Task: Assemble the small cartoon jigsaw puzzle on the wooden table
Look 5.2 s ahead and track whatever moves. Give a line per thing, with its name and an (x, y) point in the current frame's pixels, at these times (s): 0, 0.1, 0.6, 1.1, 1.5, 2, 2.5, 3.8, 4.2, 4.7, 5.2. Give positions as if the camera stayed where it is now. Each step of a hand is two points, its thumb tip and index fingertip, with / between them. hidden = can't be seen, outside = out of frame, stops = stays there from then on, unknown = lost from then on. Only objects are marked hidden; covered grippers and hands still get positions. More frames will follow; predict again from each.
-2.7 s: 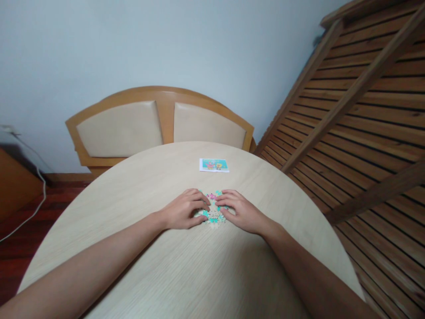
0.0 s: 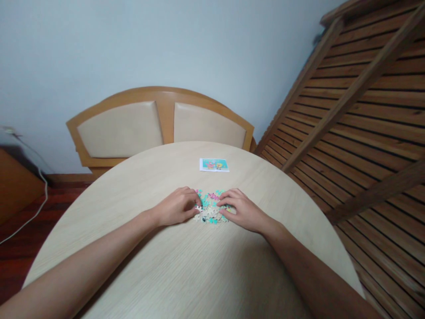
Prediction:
left hand: (200, 210)/(200, 208) (200, 209)/(200, 209) (194, 204)/(194, 208) (197, 216)/(198, 212) (195, 217)/(199, 217) (197, 216)/(200, 221) (201, 218)/(205, 220) (199, 206)/(199, 208) (190, 208)/(190, 209) (213, 224)/(216, 219) (214, 224)/(213, 226)
right hand: (220, 211)/(217, 208) (219, 211)/(217, 209) (221, 211)/(218, 207) (221, 205)/(222, 206) (221, 207)/(220, 208) (215, 220)/(210, 214) (215, 220)/(215, 219) (234, 212)/(235, 217) (236, 213)/(236, 217) (224, 222)/(218, 222) (230, 208)/(227, 210)

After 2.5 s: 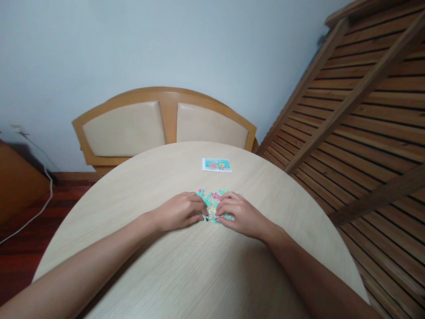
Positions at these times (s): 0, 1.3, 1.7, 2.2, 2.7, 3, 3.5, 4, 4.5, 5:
left hand: (203, 217)/(207, 220) (201, 206)/(202, 208) (192, 208)/(193, 208) (215, 224)/(218, 219) (216, 223)/(215, 225) (215, 221)/(215, 224) (204, 203)/(205, 205) (187, 189)/(187, 191) (188, 192)/(187, 195) (217, 231)/(218, 226)
right hand: (217, 219)/(217, 219) (236, 212)/(237, 217) (238, 213)/(238, 217) (226, 222)/(219, 222) (232, 208)/(229, 210) (239, 210)/(237, 212) (229, 219)/(227, 216) (224, 221)/(223, 222) (225, 223)/(220, 220) (226, 214)/(225, 218)

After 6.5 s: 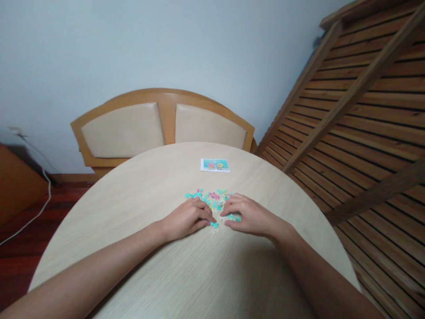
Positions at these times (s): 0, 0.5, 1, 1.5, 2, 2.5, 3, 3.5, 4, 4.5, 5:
left hand: (212, 223)/(217, 225) (212, 217)/(216, 220) (207, 211)/(210, 213) (213, 217)/(215, 217) (213, 218)/(215, 221) (213, 227)/(216, 226) (216, 237)/(217, 239) (211, 231)/(218, 235) (212, 232)/(216, 236) (218, 244)/(223, 241) (222, 242)/(223, 242)
right hand: (227, 222)/(222, 220) (227, 222)/(222, 223) (221, 211)/(222, 215) (225, 220)/(219, 213) (228, 209)/(225, 208) (224, 214)/(222, 216) (232, 218)/(230, 218) (238, 216)/(231, 212) (248, 214)/(237, 212) (240, 215)/(238, 215) (234, 215)/(232, 220)

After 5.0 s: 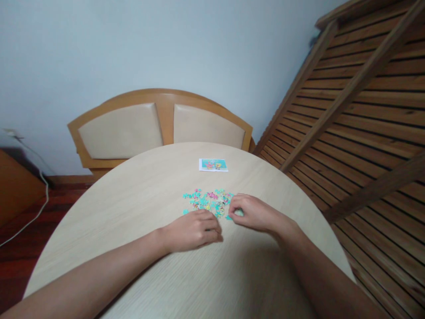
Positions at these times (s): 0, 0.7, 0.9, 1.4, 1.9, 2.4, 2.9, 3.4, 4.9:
pile of small jigsaw pieces: (212, 205) (219, 207) (212, 211) (208, 212) (208, 208) (209, 207) (210, 202) (205, 198) (216, 190)
left hand: (220, 241)/(222, 242) (215, 232)/(219, 215) (206, 235)/(209, 198) (203, 210)/(208, 194) (204, 209)/(205, 191) (208, 225)/(205, 191) (204, 218)/(202, 189) (197, 191)/(200, 182) (209, 194)/(214, 192)
right hand: (233, 214)/(231, 219) (225, 222)/(224, 193) (216, 231)/(215, 195) (206, 241)/(207, 200) (204, 220)/(207, 196) (215, 205)/(215, 188) (221, 204)/(221, 184) (193, 215)/(202, 186) (219, 203)/(222, 186)

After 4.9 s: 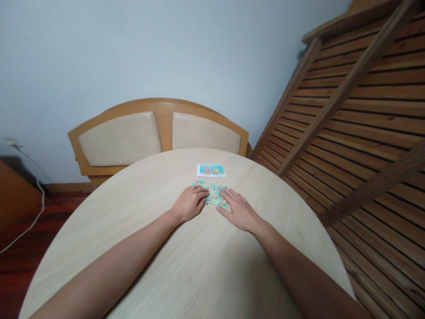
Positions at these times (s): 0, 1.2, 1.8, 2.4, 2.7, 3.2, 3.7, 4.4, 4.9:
yellow and dark jigsaw piece: hidden hidden hidden hidden (213, 195) (214, 209) (217, 216) stops
left hand: (207, 199)/(212, 197) (198, 196)/(198, 184) (203, 205)/(204, 203) (208, 213)/(212, 211) (211, 218)/(217, 215) (207, 216)/(214, 214) (215, 228)/(222, 221) (213, 227)/(221, 225) (213, 226)/(221, 225)
right hand: (217, 207)/(219, 191) (209, 201)/(213, 185) (220, 202)/(219, 194) (215, 202)/(213, 197) (215, 197)/(213, 198) (218, 211)/(218, 216) (228, 200)/(226, 197) (239, 196)/(237, 196) (241, 200)/(239, 198)

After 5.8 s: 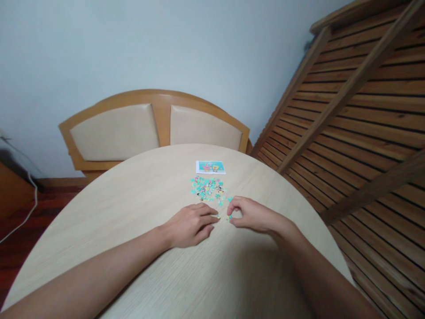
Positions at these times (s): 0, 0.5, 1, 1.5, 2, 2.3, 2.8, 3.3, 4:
turquoise jigsaw piece: (228, 218) (218, 209) (218, 210) hidden hidden hidden hidden hidden hidden
turquoise patterned jigsaw piece: hidden hidden (211, 212) (210, 216) (210, 218) (210, 219) (212, 213) (216, 213) (221, 219)
left hand: (212, 228)/(221, 223) (211, 216)/(214, 212) (209, 209)/(212, 211) (210, 212)/(213, 212) (211, 213)/(212, 214) (208, 213)/(211, 210) (212, 216)/(214, 210) (214, 217)/(212, 211) (212, 228)/(219, 225)
right hand: (235, 221)/(228, 216) (218, 209)/(219, 209) (218, 214)/(220, 212) (218, 221)/(215, 214) (217, 222)/(214, 215) (218, 223)/(215, 216) (215, 221)/(214, 218) (217, 211)/(217, 212) (220, 214)/(217, 217)

